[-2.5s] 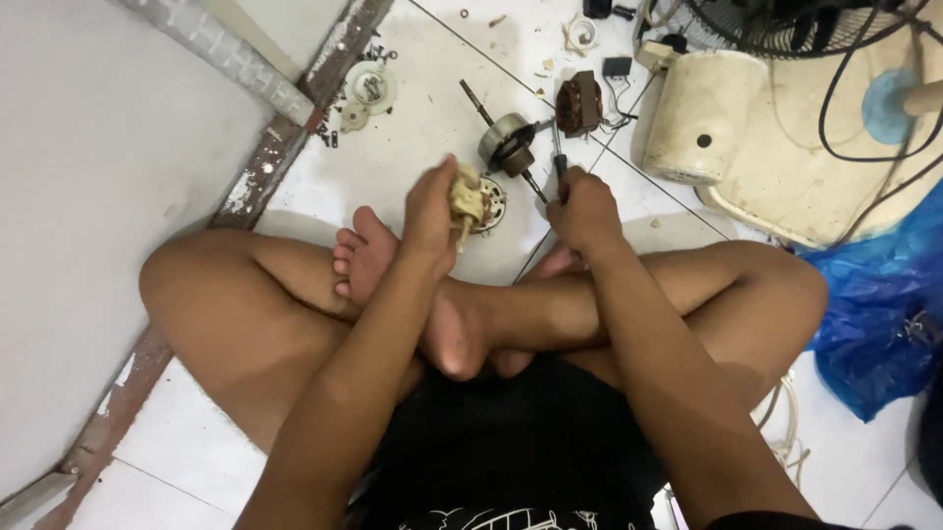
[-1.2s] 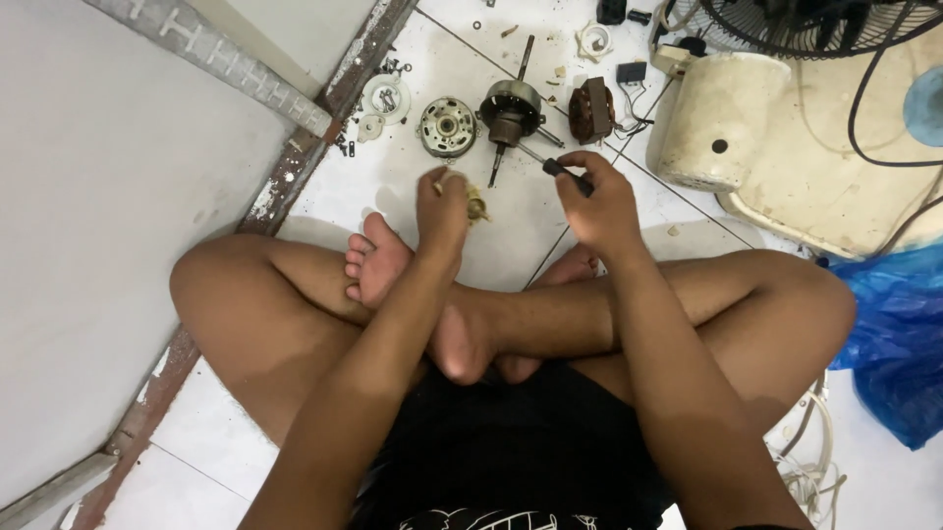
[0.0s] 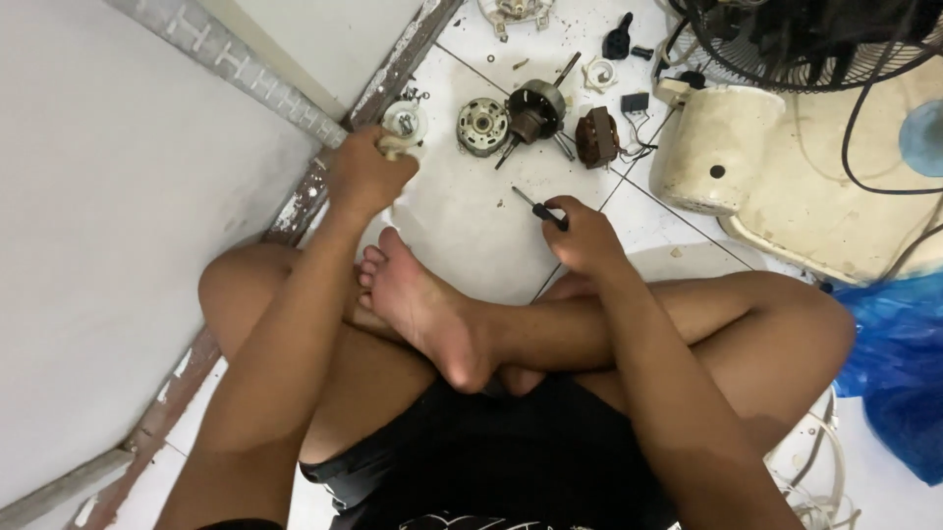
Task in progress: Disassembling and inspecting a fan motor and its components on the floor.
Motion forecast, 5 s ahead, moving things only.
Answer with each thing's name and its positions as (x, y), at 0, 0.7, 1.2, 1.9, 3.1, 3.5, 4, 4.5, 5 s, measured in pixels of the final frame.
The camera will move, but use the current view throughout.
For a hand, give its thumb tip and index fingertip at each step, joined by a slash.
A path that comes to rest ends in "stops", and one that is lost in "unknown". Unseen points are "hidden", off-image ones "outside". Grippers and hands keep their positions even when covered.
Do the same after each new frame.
yellowed plastic gearbox housing: (395, 146) (385, 154) (395, 151) (507, 235) (511, 211) (510, 211) (509, 212) (511, 214) (511, 221)
small white plastic gearbox cover: hidden hidden (421, 138) (537, 199) (537, 210) (535, 212) (535, 215) (525, 220) (521, 226)
black-handled screwdriver: (541, 211) (531, 214) (526, 217) (489, 277) stops
left hand: (406, 161)/(392, 143) (398, 164)/(377, 148) (423, 160)/(408, 151) (497, 190)/(518, 207) (493, 184)/(497, 192) (491, 184)/(495, 191) (489, 184)/(495, 189) (494, 182)/(503, 187) (493, 180)/(510, 194)
right hand: (548, 227)/(549, 209) (542, 231)/(540, 218) (549, 228)/(547, 209) (548, 204)/(543, 195) (552, 207)/(548, 198) (548, 210)/(546, 204) (550, 212)/(546, 205) (538, 220)/(540, 213) (533, 223)/(532, 217)

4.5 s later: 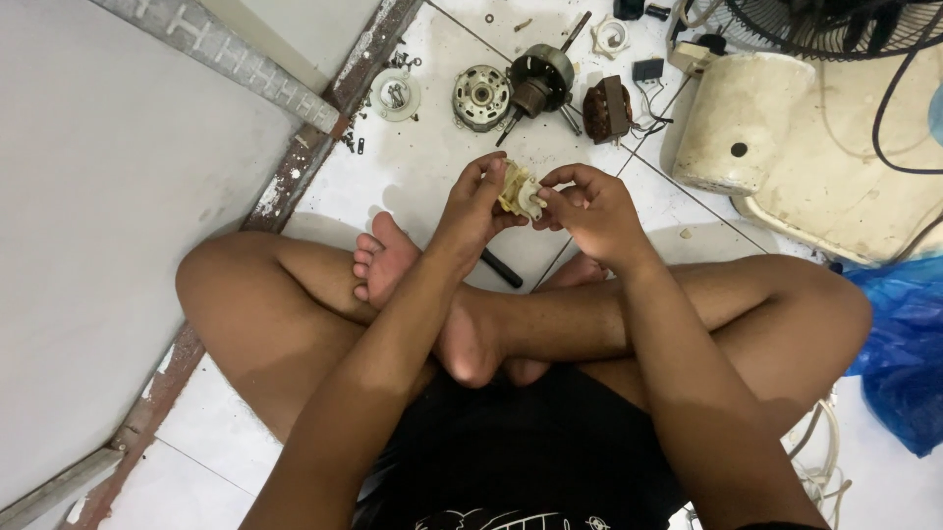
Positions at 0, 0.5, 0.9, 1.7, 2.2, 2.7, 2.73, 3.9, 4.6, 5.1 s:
yellowed plastic gearbox housing: (514, 190) (515, 198) (512, 195) (516, 215) (517, 213) (512, 210) (512, 211) (515, 206) stops
small white plastic gearbox cover: (530, 197) (527, 205) (537, 202) (533, 227) (525, 223) (518, 222) (518, 222) (526, 216) (521, 212) (522, 210)
left hand: (496, 156)/(505, 158) (495, 153)/(513, 166) (490, 151)/(504, 164) (502, 161)/(513, 181) (498, 155)/(522, 182) (488, 151)/(519, 178) (489, 151)/(519, 177) (501, 156)/(522, 175) (497, 162)/(516, 166) (497, 161)/(515, 163)
right hand: (545, 197)/(546, 188) (540, 200)/(538, 193) (554, 192)/(545, 187) (540, 212)/(537, 188) (558, 189)/(551, 168) (541, 212)/(532, 189) (539, 212)/(531, 189) (540, 205)/(536, 195) (523, 234)/(517, 177) (520, 233)/(519, 182)

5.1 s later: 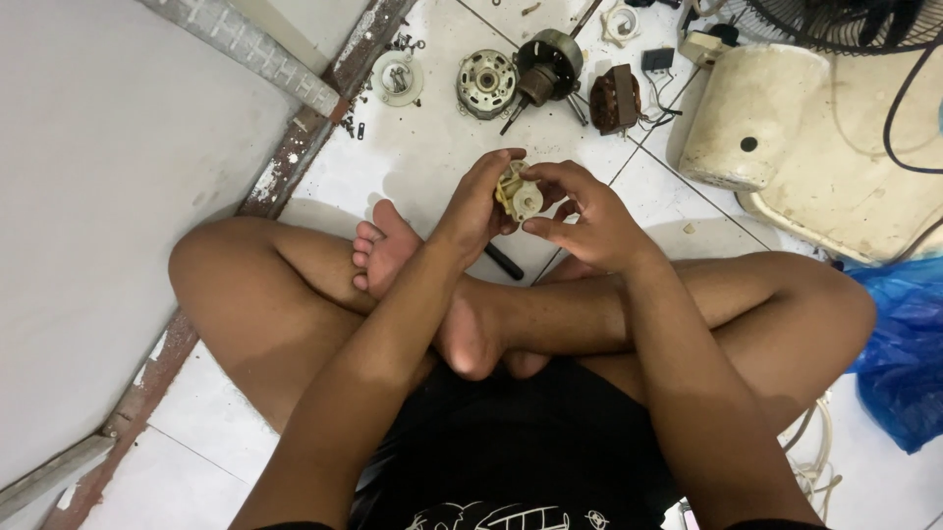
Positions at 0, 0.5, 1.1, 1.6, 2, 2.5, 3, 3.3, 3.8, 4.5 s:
yellowed plastic gearbox housing: (516, 191) (515, 192) (523, 187) (534, 189) (533, 185) (552, 162) (548, 167) (545, 171) (541, 173) (540, 179)
small white plastic gearbox cover: (528, 199) (527, 199) (536, 192) (546, 193) (545, 186) (564, 163) (558, 170) (557, 173) (552, 176) (549, 180)
left hand: (504, 148)/(521, 150) (505, 148)/(520, 150) (504, 152)/(520, 150) (506, 146)/(529, 155) (496, 141)/(528, 152) (394, 112)/(382, 92) (415, 136)/(420, 106) (416, 133)/(423, 110) (416, 134)/(419, 127) (426, 140)/(425, 138)
right hand: (526, 223)/(526, 171) (527, 223)/(527, 165) (517, 243)/(534, 153) (518, 222)/(534, 154) (527, 218)/(538, 162) (540, 204)/(548, 145) (534, 204)/(548, 147) (536, 206)/(549, 152) (535, 211)/(546, 156) (530, 212)/(543, 159)

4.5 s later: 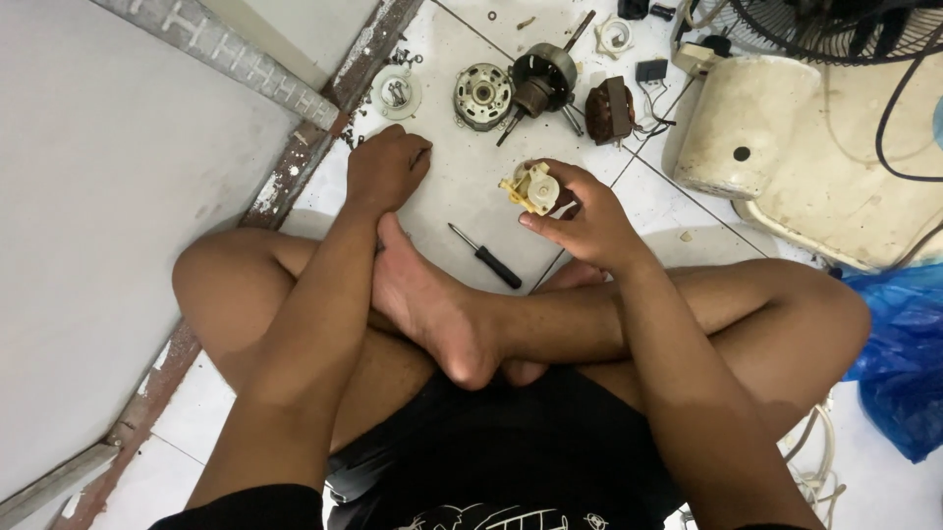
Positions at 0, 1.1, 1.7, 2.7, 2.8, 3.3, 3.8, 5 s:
yellowed plastic gearbox housing: (533, 188) (531, 202) (529, 202) (525, 185) (526, 190) (474, 180) (469, 166) (460, 161)
small white plastic gearbox cover: (542, 190) (538, 201) (536, 201) (540, 189) (542, 193) (488, 180) (483, 169) (476, 167)
black-handled screwdriver: (486, 256) (486, 256) (486, 256) (486, 256) (486, 256) (486, 256) (500, 245) (529, 202)
left hand: (424, 151)/(423, 148) (518, 178)/(530, 170) (515, 174)/(524, 172) (535, 187)/(529, 150) (544, 205)/(532, 152) (489, 195)/(483, 155) (474, 178)/(470, 138) (486, 175)/(472, 144)
right hand: (524, 220)/(537, 170) (521, 229)/(530, 173) (524, 231)/(530, 177) (521, 227)/(534, 165) (522, 230)/(531, 168) (499, 256)/(511, 205) (524, 262)/(530, 240) (538, 205)/(527, 186)

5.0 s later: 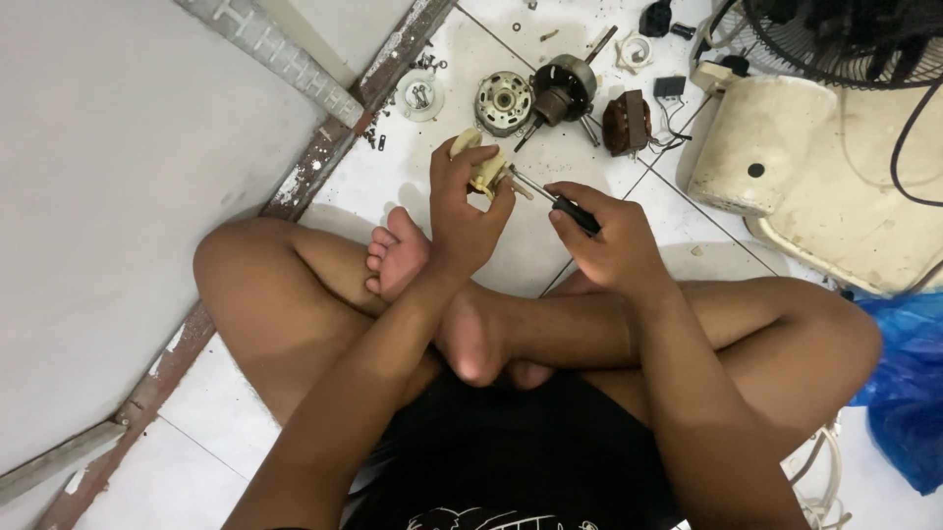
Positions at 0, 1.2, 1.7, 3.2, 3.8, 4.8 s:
yellowed plastic gearbox housing: (482, 165) (487, 170) (494, 173) (492, 175) (510, 188) (507, 185)
small white plastic gearbox cover: (498, 171) (504, 176) (511, 180) (506, 182) (526, 192) (524, 195)
black-handled screwdriver: (560, 203) (563, 203) (570, 205) (580, 204) (564, 194) (568, 190)
left hand: (507, 180)/(495, 149) (509, 189)/(509, 153) (515, 192)/(519, 157) (514, 180)/(519, 161) (526, 200)/(539, 173) (526, 201)/(534, 171)
right hand: (558, 210)/(547, 192) (563, 210)/(553, 193) (571, 209)/(561, 193) (579, 218)/(582, 198) (547, 205)/(545, 191) (545, 203)/(549, 194)

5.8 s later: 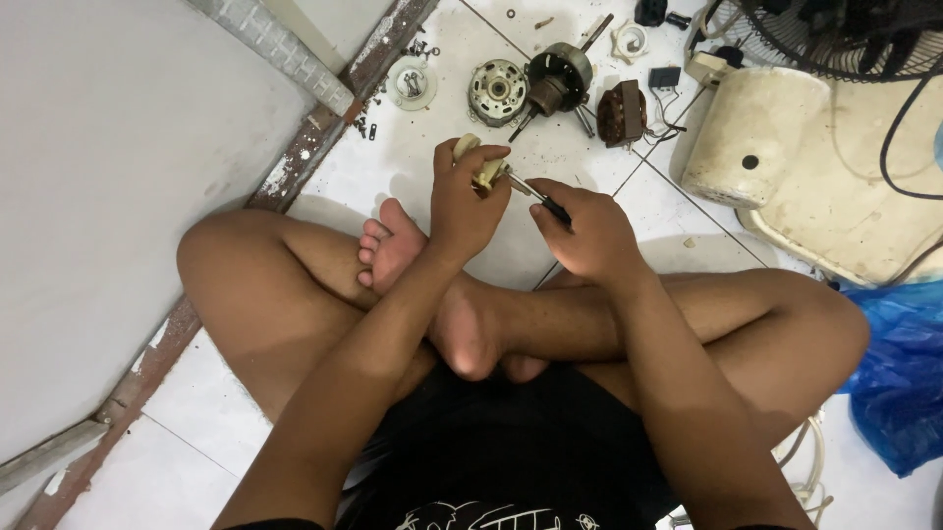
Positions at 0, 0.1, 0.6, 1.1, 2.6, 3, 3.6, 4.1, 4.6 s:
black-handled screwdriver: (544, 200) (544, 200) (552, 201) (553, 204) (549, 190) (550, 187) (560, 184) (557, 190) (560, 193)
right hand: (539, 207)/(535, 186) (538, 208)/(534, 186) (544, 207)/(558, 183) (550, 217)/(554, 194) (575, 195)/(568, 182) (569, 199)/(572, 187) (592, 175)/(581, 172) (581, 189)/(570, 191) (573, 196)/(573, 184)

